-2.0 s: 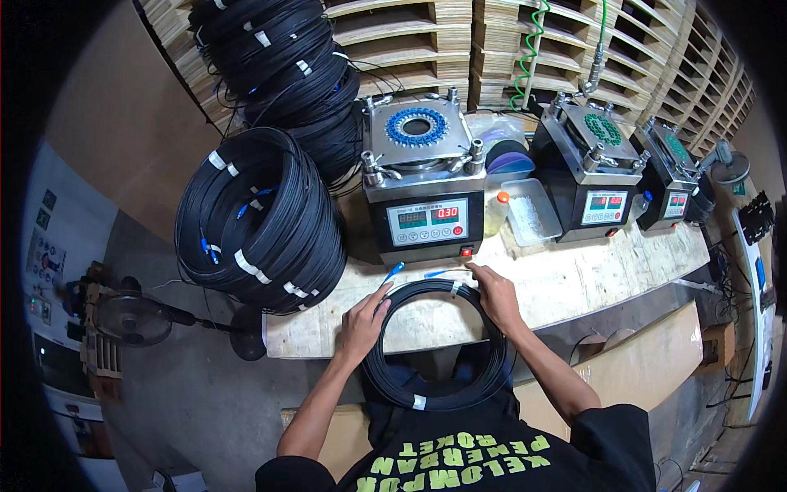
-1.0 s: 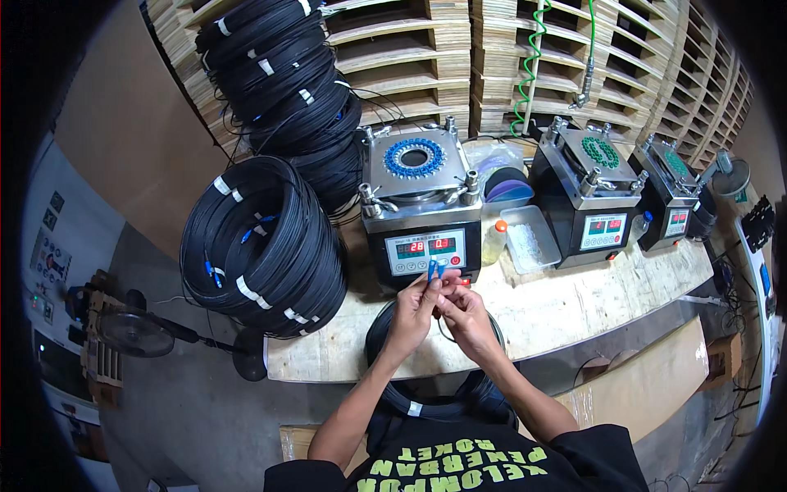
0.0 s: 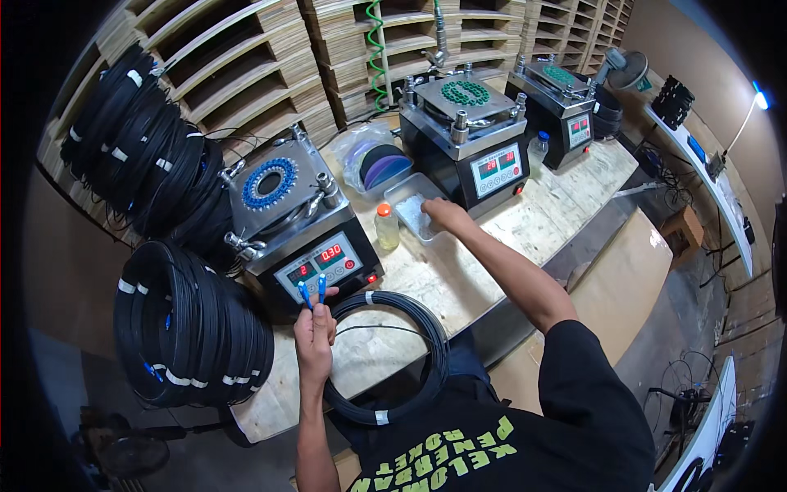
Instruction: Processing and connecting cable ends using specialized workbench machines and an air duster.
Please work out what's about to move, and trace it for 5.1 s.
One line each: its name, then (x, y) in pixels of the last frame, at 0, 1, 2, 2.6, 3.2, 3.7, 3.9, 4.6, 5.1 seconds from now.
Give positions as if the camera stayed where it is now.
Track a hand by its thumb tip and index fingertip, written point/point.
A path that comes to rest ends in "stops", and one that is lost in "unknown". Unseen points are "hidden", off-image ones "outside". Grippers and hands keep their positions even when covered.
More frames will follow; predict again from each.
black cable coil with blue connectors: (385, 358) (364, 363) (353, 365) (356, 365) (356, 364) (379, 357) stops
left hand: (318, 304)/(335, 295) (327, 306)/(341, 296) (342, 316)/(340, 300) (343, 313)/(342, 298) (338, 310)/(341, 299) (307, 315)/(324, 302) (313, 313)/(329, 306) (319, 318)/(331, 319) (323, 318)/(333, 318)
right hand: (430, 216)/(426, 213) (392, 241)/(386, 238) (359, 290)/(348, 285) (364, 288)/(348, 281) (357, 295)/(343, 278) (428, 233)/(422, 216) (426, 229)/(424, 220) (423, 217)/(422, 213) (427, 214)/(423, 213)

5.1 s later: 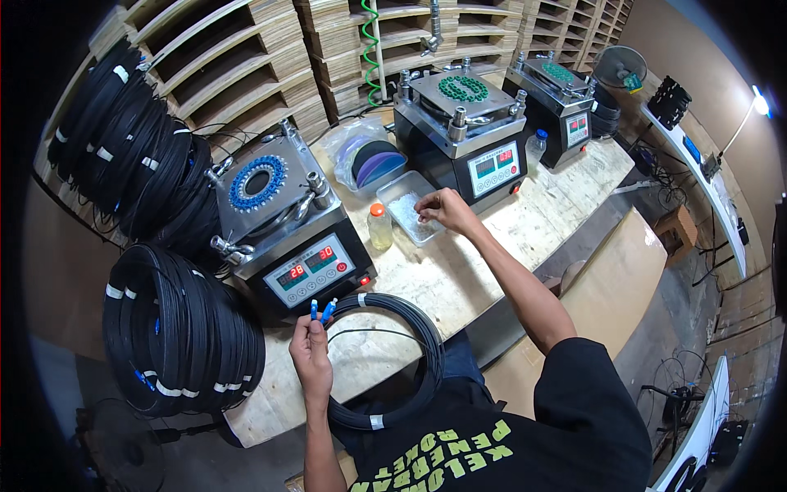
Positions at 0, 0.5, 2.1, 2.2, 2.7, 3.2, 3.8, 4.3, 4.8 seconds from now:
black cable coil with blue connectors: (378, 360) (377, 362) (347, 374) (347, 372) (348, 372) (349, 372) (351, 370) (359, 371) (369, 361)
left hand: (316, 323)/(326, 322) (315, 323)/(326, 322) (325, 311)/(332, 307) (326, 311)/(332, 307) (323, 310)/(332, 305) (313, 308)/(326, 299) (314, 308)/(328, 300) (289, 302)/(306, 295) (286, 337)/(284, 329)
right hand: (421, 213)/(418, 211) (418, 205)/(420, 205) (330, 284)/(325, 274) (330, 283)/(325, 273) (334, 285)/(326, 275) (328, 293)/(323, 269) (330, 293)/(327, 279) (350, 308)/(339, 303) (404, 280)/(400, 275)

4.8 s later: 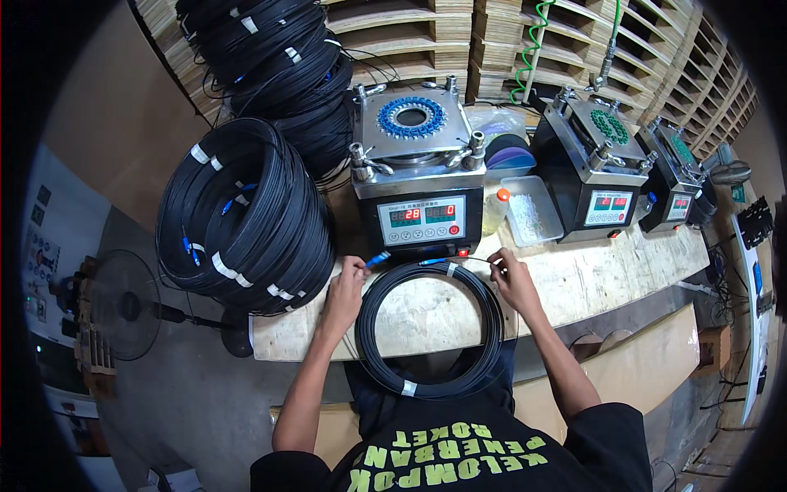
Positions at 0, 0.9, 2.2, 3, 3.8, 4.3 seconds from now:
left hand: (361, 272)/(362, 264) (374, 277)/(384, 279) (397, 304)/(392, 291) (398, 297)/(395, 265) (401, 287)/(403, 265) (409, 284)/(412, 266)
right hand: (493, 269)/(492, 263) (482, 270)/(470, 262) (452, 286)/(453, 267) (457, 284)/(454, 255) (448, 280)/(447, 272) (433, 275)/(441, 271)

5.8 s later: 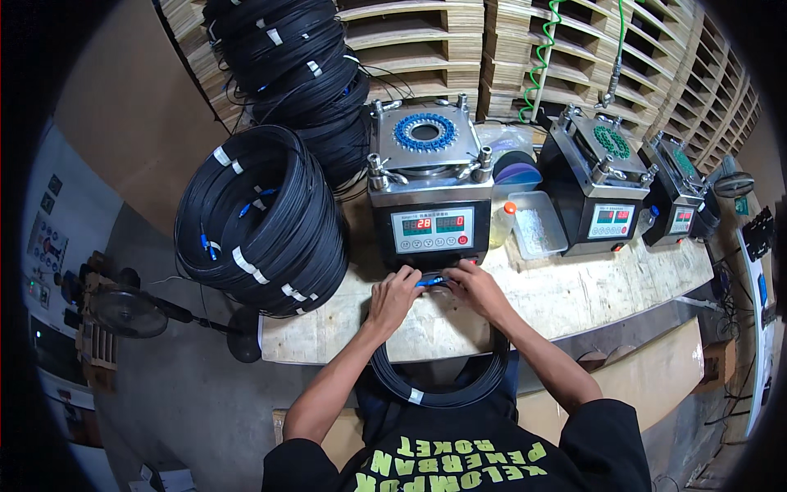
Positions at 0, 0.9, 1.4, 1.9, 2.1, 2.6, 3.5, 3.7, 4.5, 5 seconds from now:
black cable coil with blue connectors: (438, 341) (426, 347) (223, 230) (247, 192) stops
left hand: (422, 290)/(416, 280) (394, 291)/(389, 282) (181, 167)/(171, 156) (205, 169)/(200, 165) (213, 164)/(207, 165) (219, 182)/(208, 158) (217, 181)/(214, 163) (220, 180)/(215, 166) (214, 178)/(214, 159) (222, 175)/(220, 148)
right hand: (454, 289)/(450, 279) (485, 308)/(477, 280) (294, 132)/(288, 99) (278, 145)/(279, 115) (282, 148)/(281, 113) (279, 145)/(281, 118) (288, 141)/(284, 118) (286, 144)/(283, 118) (288, 130)/(285, 120) (276, 147)/(283, 118)

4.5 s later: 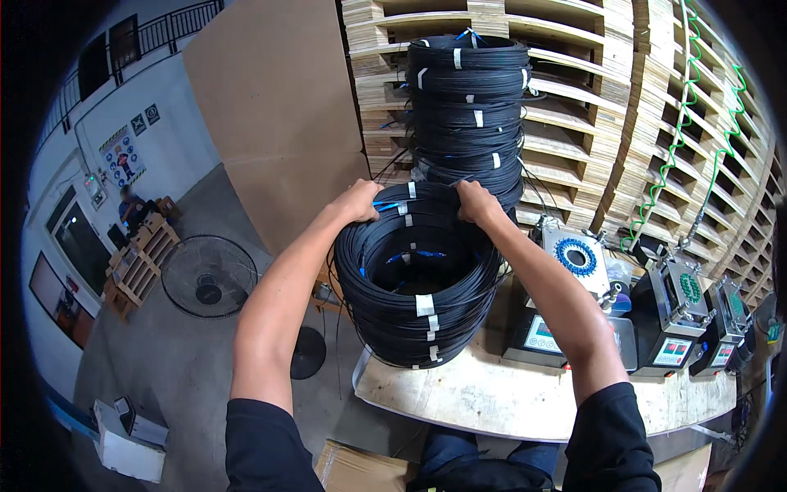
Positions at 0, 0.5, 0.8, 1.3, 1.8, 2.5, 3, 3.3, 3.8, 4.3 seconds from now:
black cable coil with blue connectors: (417, 247) (419, 245) (423, 247) (412, 250) (420, 245) (498, 275) stops
left hand: (377, 218)/(381, 199) (386, 218)/(387, 191) (395, 219)/(399, 195) (388, 218)/(391, 199) (395, 214)/(398, 181) (587, 310)/(580, 301) (719, 332)/(712, 336) (750, 290)/(748, 293) (760, 336)/(758, 336) (740, 334)/(732, 343)
right hand: (464, 208)/(461, 197) (448, 218)/(455, 192) (450, 216)/(457, 200) (451, 215)/(458, 204) (449, 213)/(447, 188) (645, 336)/(641, 320) (708, 393)/(706, 386) (729, 382)/(728, 377) (731, 363)/(734, 354) (735, 353)/(737, 346)

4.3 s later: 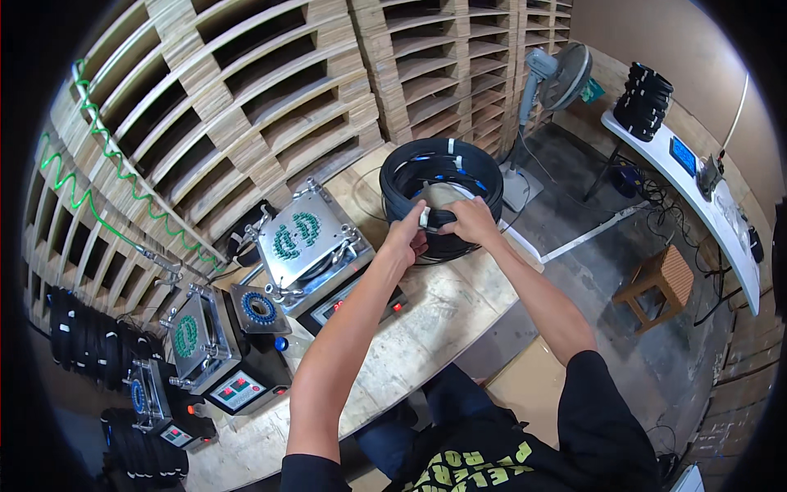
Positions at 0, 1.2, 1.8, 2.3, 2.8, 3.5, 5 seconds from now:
black cable coil with blue connectors: (441, 187) (405, 253) (319, 267) (326, 339) (343, 315) (334, 283) (327, 296)
left hand: (422, 203)/(422, 223) (356, 268)/(340, 251) (246, 303)/(241, 260) (331, 327)/(321, 289) (291, 328)/(272, 306) (262, 284)/(262, 277) (336, 308)/(333, 307)
right hand: (439, 232)/(442, 213) (463, 309)/(459, 343) (425, 352)/(417, 350) (347, 298)/(299, 252) (340, 278)/(318, 243) (315, 223)/(305, 204) (340, 305)/(323, 285)

